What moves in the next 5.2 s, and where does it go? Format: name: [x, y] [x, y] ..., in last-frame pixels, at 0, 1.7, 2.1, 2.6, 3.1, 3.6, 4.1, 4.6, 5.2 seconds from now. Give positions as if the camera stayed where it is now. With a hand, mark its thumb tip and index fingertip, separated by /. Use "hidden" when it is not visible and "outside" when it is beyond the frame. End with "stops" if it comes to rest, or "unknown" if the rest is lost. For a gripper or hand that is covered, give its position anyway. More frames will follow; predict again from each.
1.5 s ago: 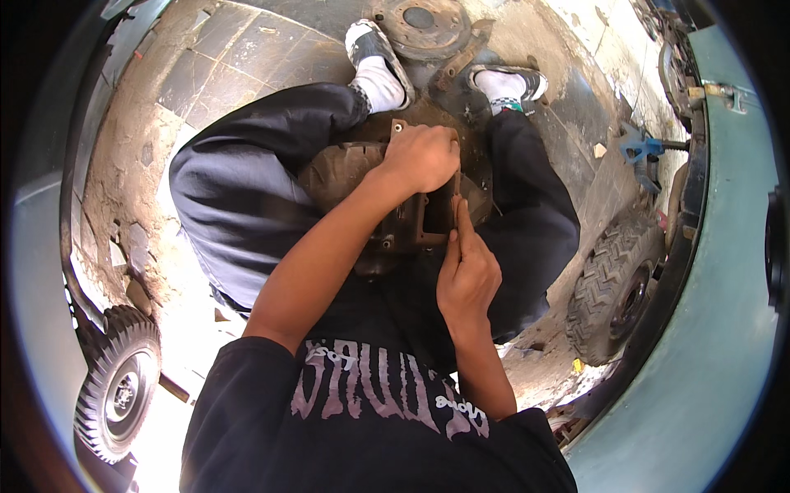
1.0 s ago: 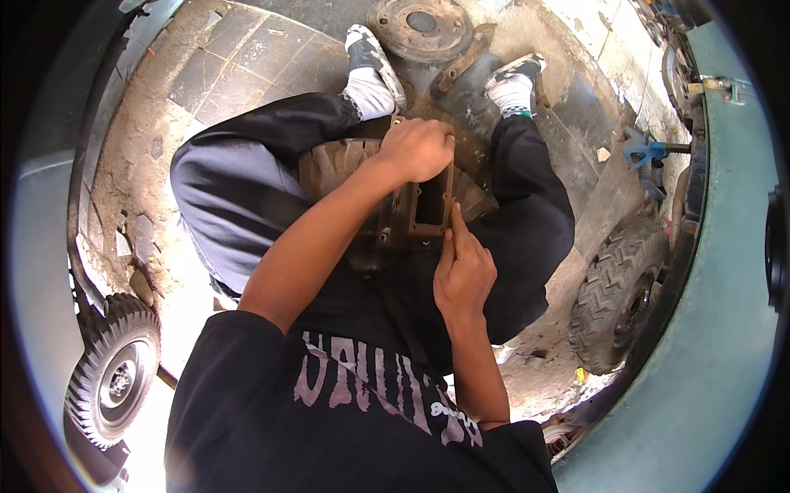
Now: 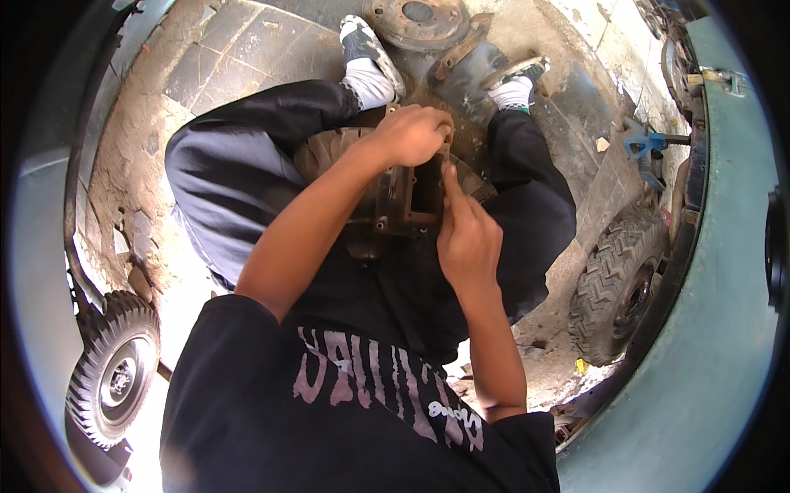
small folded piece of sandpaper: [446, 165] [448, 176] [450, 152] [450, 136] [448, 143] [445, 167] [451, 163] [442, 144] [454, 170]
right hand: [451, 204]/[451, 164] [446, 208]/[450, 173] [449, 191]/[454, 155] [450, 175]/[455, 138] [450, 177]/[452, 143] [450, 199]/[449, 161] [453, 204]/[454, 162] [446, 186]/[446, 147] [461, 192]/[460, 163]

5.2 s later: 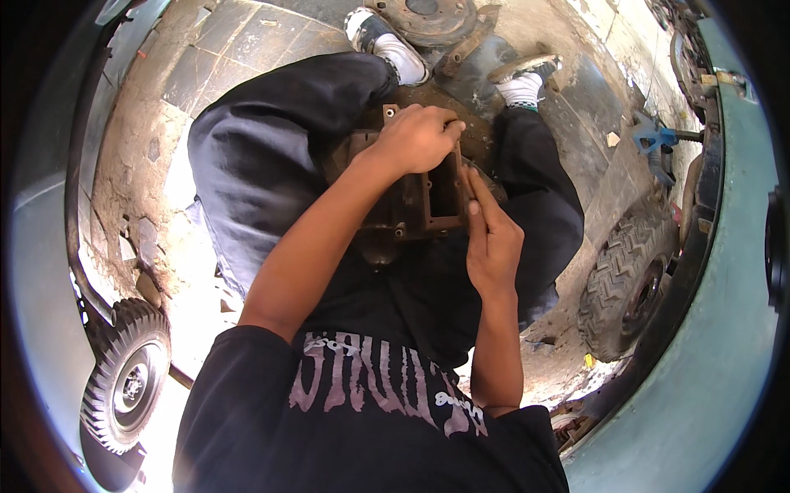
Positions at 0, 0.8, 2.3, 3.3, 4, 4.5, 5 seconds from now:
rusty metal gearbox housing: [417, 185] [420, 185] [424, 173] [422, 163] stops
small folded piece of sandpaper: [467, 175] [462, 172] [488, 199] [467, 203] [492, 166] [491, 160] [489, 154]
left hand: [457, 123]/[445, 133] [471, 134]/[448, 133] [469, 116]/[435, 123] [440, 192]/[447, 141] [462, 189]/[450, 142] stops
right hand: [474, 198]/[473, 168] [471, 202]/[467, 175] [489, 214]/[494, 193] [464, 213]/[471, 194] [489, 179]/[494, 165] [491, 177]/[497, 156] [490, 180]/[491, 153]

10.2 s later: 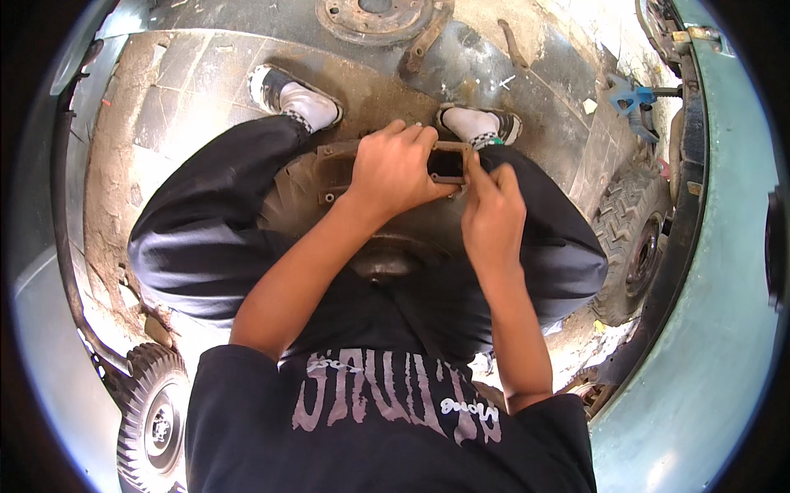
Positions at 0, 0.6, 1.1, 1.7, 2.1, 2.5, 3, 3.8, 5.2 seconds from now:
small folded piece of sandpaper: [469, 153] [468, 150] [465, 195] [478, 191] [466, 189] [457, 185] [446, 186] [450, 190] [469, 150]
left hand: [448, 182]/[430, 146] [448, 182]/[429, 147] [451, 183]/[428, 145] [456, 189]/[458, 164] [457, 184]/[460, 166] [454, 191]/[452, 161] [442, 193]/[445, 178] [438, 208]/[443, 185] [435, 186]/[430, 148]
right hand: [474, 173]/[471, 150] [470, 178]/[468, 153] [477, 207]/[476, 183] [495, 209]/[473, 182] [476, 213]/[466, 189] [470, 209]/[468, 191] [452, 198]/[464, 180] [467, 200]/[465, 189] [460, 185]/[471, 145]

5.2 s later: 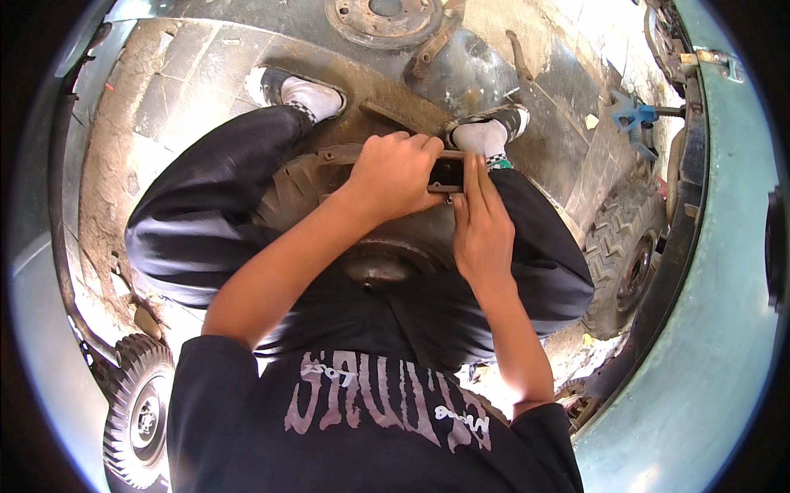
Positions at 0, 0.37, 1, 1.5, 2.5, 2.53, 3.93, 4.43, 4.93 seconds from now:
small folded piece of sandpaper: [472, 160] [474, 184] [471, 181] [466, 156] [465, 165] [466, 174] [463, 170] [468, 141] [476, 173]
right hand: [460, 195]/[474, 156] [462, 213]/[473, 178] [463, 203]/[472, 171] [463, 188]/[471, 158] [460, 184]/[469, 155] [459, 193]/[468, 165] [460, 188]/[465, 160] [468, 170]/[474, 141] [457, 198]/[473, 168]

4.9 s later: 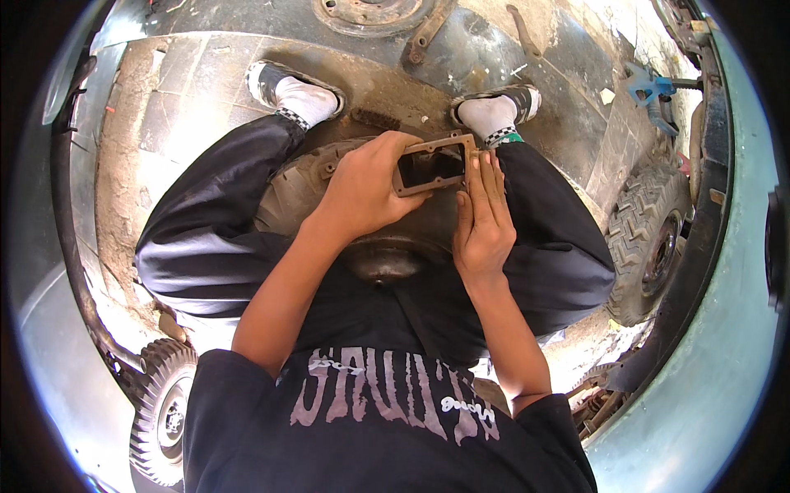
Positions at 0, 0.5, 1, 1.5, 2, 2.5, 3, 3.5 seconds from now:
rusty metal gearbox housing: [405, 171] [406, 166] [406, 167] [403, 162] [409, 165] [411, 166] [413, 165] [418, 162]
small folded piece of sandpaper: [475, 161] [395, 189] [472, 163] [398, 177] [404, 173] [410, 169] [409, 159] [415, 173]
left hand: [424, 190]/[421, 141] [412, 190]/[402, 147] [415, 182]/[407, 143] [416, 189]/[402, 146] [419, 189]/[402, 140] [414, 189]/[401, 143] stops
right hand: [458, 190]/[471, 156] [405, 222]/[404, 188] [454, 193]/[462, 161] [423, 202]/[417, 168] [502, 181]/[506, 152] [406, 206]/[405, 167] [409, 195]/[410, 160] [409, 215]/[410, 173]

